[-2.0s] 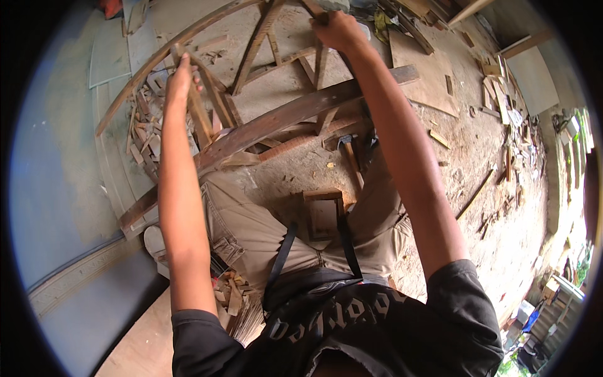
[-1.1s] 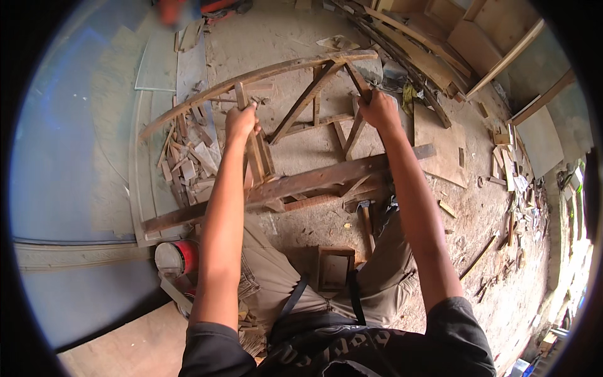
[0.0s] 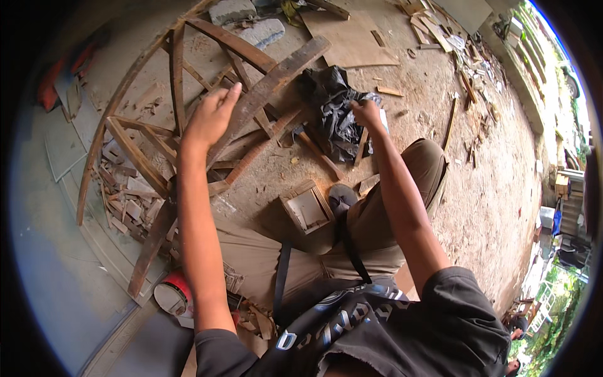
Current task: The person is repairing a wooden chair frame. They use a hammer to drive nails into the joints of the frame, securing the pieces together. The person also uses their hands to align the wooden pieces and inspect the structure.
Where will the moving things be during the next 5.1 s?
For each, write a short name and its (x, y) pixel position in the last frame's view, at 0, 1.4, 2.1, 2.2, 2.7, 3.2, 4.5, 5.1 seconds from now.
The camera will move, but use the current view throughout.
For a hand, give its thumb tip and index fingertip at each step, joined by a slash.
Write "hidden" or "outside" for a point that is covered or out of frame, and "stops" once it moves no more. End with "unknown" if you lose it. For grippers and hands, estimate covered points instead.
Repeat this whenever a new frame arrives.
short wooden block: hidden (304, 105) (154, 65) (156, 74) (138, 102) (138, 101) (139, 94) (142, 88)
left hand: (239, 86)/(230, 108) (240, 80)/(236, 85) (129, 123)/(139, 127) (131, 122)/(139, 127) (137, 121)/(129, 127) stops
right hand: (355, 103)/(355, 107) (312, 98)/(302, 101) (152, 55)/(153, 80) (144, 69)/(148, 86) (131, 101)/(138, 110) (130, 103)/(138, 111) (128, 98)/(141, 97) (134, 94)/(147, 93)

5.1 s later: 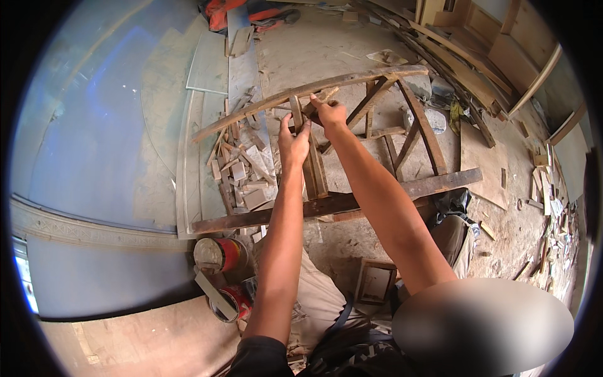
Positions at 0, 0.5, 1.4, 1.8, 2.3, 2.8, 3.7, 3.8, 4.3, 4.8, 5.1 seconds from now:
short wooden block: (319, 100) (317, 100) (316, 98) (315, 99) (315, 97) (306, 97) (304, 98) (304, 97) (306, 98) stops
right hand: (312, 99)/(319, 106) (310, 96)/(313, 102) (309, 98)/(312, 105) (308, 98)/(311, 106) (309, 94)/(310, 101) (300, 96)/(303, 102) (298, 97)/(301, 104) (297, 97)/(301, 104) (302, 96)/(303, 104) stops

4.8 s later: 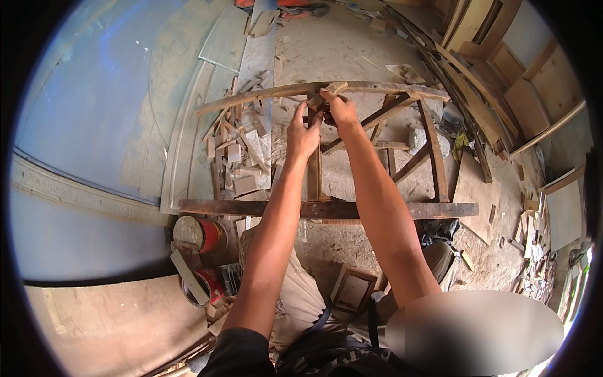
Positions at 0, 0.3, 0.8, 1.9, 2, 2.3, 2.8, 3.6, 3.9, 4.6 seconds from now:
left hand: (322, 113)/(307, 102) (319, 109)/(309, 104) (314, 106)/(305, 101) stops

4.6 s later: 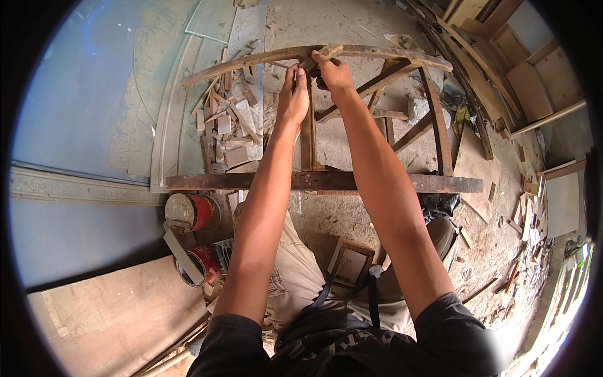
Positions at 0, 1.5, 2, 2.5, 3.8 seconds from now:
wooden chair frame: (336, 134) (356, 147) (421, 188) (432, 177) (394, 132)
short wooden block: (320, 57) (449, 215) (438, 225) stops
left hand: (305, 70)/(298, 64) (333, 91)/(326, 80) (458, 199)/(470, 173) (462, 193)/(466, 166) (457, 212)/(461, 181)
right hand: (314, 53)/(314, 63) (470, 238)/(454, 231) (491, 285)/(488, 277) (497, 262)/(493, 258) (393, 302)/(390, 305)

